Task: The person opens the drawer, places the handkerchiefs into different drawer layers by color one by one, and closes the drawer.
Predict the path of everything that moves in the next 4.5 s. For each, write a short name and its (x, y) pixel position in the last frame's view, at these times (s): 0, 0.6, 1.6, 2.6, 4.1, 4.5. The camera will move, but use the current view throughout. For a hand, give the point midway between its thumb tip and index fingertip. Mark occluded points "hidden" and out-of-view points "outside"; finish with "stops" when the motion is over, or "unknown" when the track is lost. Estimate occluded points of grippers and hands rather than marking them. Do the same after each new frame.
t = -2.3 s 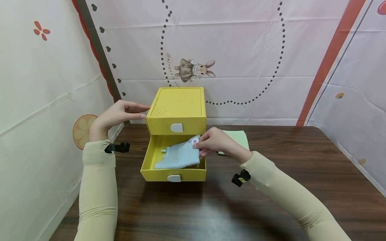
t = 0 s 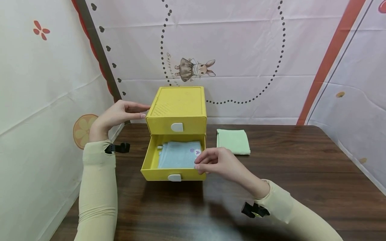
yellow drawer with white handle: (174, 173) (174, 173) (174, 174) (173, 171) (176, 156) (176, 153)
right hand: (193, 167) (189, 179) (177, 190) (176, 184) (178, 166) (178, 162)

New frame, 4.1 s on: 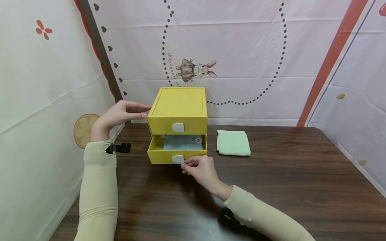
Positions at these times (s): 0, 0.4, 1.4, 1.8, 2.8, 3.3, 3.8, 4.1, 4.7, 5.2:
yellow drawer with white handle: (177, 157) (177, 153) (178, 146) (179, 144) (179, 141) stops
right hand: (179, 166) (179, 162) (180, 154) (179, 151) (180, 148) (180, 148) (181, 151) (182, 154) (182, 159) (182, 162)

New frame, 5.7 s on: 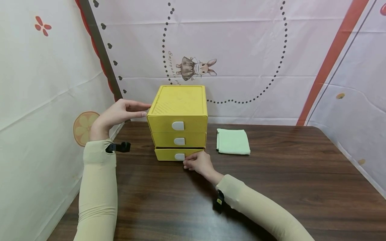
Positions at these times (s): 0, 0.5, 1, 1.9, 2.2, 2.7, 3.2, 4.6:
yellow drawer with white handle: (179, 155) (178, 160) (178, 164) (178, 173) (178, 174) (177, 178) (177, 181) (176, 186)
right hand: (181, 162) (181, 168) (181, 173) (182, 182) (182, 185) (182, 188) (181, 192) (181, 198)

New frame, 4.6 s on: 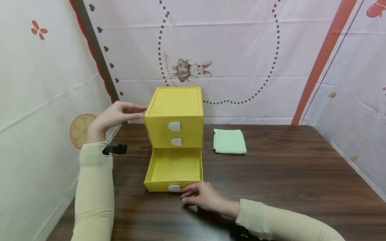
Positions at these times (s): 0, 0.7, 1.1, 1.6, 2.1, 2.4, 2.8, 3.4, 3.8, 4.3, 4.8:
right hand: (178, 198) (187, 199) (199, 195) (212, 174) (223, 156) (228, 149) (236, 141) (244, 139) (241, 140) (238, 141) (238, 140)

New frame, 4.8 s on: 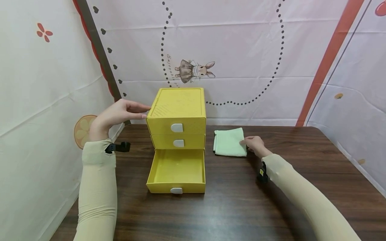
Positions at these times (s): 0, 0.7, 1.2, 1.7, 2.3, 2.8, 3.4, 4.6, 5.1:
light green handkerchief: (230, 143) (229, 141) (230, 140) (231, 140) (231, 143) (231, 148) (227, 157) (208, 162) (201, 163)
right hand: (241, 142) (240, 138) (241, 137) (242, 137) (242, 139) (242, 145) (238, 152) (219, 157) (211, 156)

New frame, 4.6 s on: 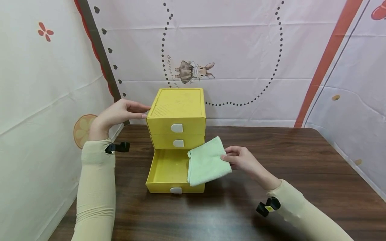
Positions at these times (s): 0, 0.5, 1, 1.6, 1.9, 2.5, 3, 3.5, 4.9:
light green handkerchief: (208, 162) (201, 162) (196, 164) (191, 166) (190, 167) (190, 168) (187, 169) (182, 169) (178, 168)
right hand: (218, 157) (211, 156) (205, 157) (199, 159) (197, 160) (196, 161) (194, 164) (193, 165) (189, 170)

